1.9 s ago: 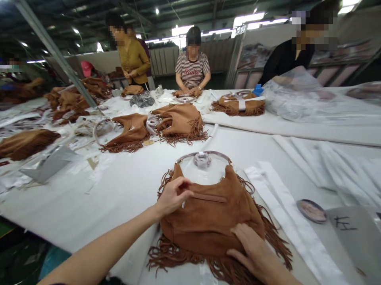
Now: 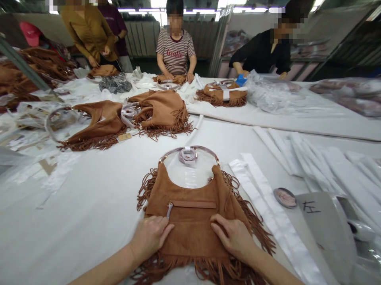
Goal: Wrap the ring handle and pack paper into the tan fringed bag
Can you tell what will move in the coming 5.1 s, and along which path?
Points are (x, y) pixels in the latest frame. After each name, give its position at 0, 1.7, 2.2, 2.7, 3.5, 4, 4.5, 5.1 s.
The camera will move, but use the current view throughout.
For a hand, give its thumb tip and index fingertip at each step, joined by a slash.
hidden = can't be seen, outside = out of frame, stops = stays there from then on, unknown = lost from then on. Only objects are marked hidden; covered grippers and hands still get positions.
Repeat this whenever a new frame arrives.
tan fringed bag with ring handle: (193, 220) hidden hidden (197, 217) (189, 210) (189, 220) stops
folded white paper strip: hidden hidden outside (321, 163) (196, 209) (195, 236) (195, 230) (195, 228)
right hand: (215, 224)/(213, 223) (305, 223)/(296, 221) outside (351, 212)/(337, 201) (215, 216)/(208, 207) (194, 235)/(196, 243) (230, 230)/(220, 227) (210, 234)/(211, 230)

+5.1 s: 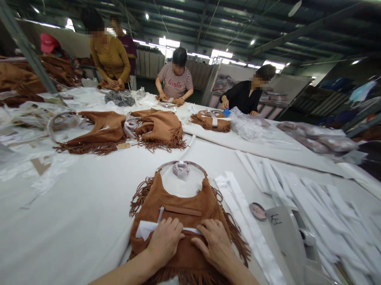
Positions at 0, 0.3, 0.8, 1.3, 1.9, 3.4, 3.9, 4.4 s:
tan fringed bag with ring handle: (180, 224) (180, 223) (181, 222) (180, 219) (178, 219) hidden (178, 211) (181, 224)
folded white paper strip: (183, 231) (183, 230) (183, 230) (184, 229) (184, 228) hidden (164, 224) (185, 227)
translucent paper band: hidden hidden hidden (184, 185) (183, 179) hidden (183, 173) (179, 185)
right hand: (196, 235)/(197, 234) (192, 232)/(193, 234) (192, 229)/(194, 233) (184, 180)/(187, 178) (186, 173)/(187, 176) unknown

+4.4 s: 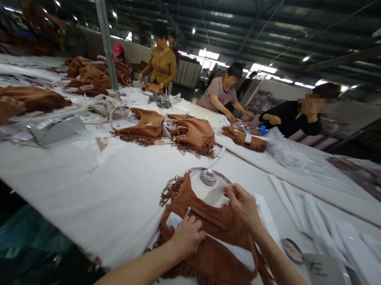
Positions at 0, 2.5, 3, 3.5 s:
tan fringed bag with ring handle: (207, 234) hidden (205, 225) (204, 224)
folded white paper strip: (211, 238) hidden (199, 231) (201, 231)
translucent paper band: (215, 194) (207, 224) (208, 221) (205, 228)
right hand: (225, 189)/(224, 193) (206, 206)/(206, 193) (210, 198)/(207, 197) (199, 192)/(200, 184)

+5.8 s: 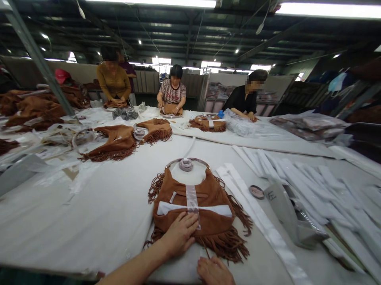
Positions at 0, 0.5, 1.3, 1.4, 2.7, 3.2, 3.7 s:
left hand: (194, 240)/(202, 223) (192, 242)/(201, 227) (190, 220)/(193, 208) (192, 221)/(198, 212) unknown

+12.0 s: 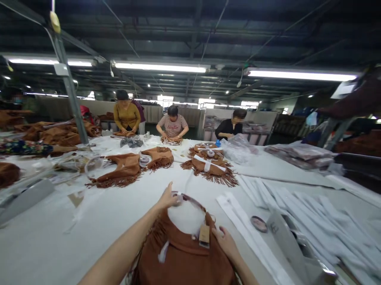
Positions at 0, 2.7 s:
tan fringed bag with ring handle: (182, 257) (180, 224)
left hand: (180, 198)/(176, 183) (171, 215)/(171, 201)

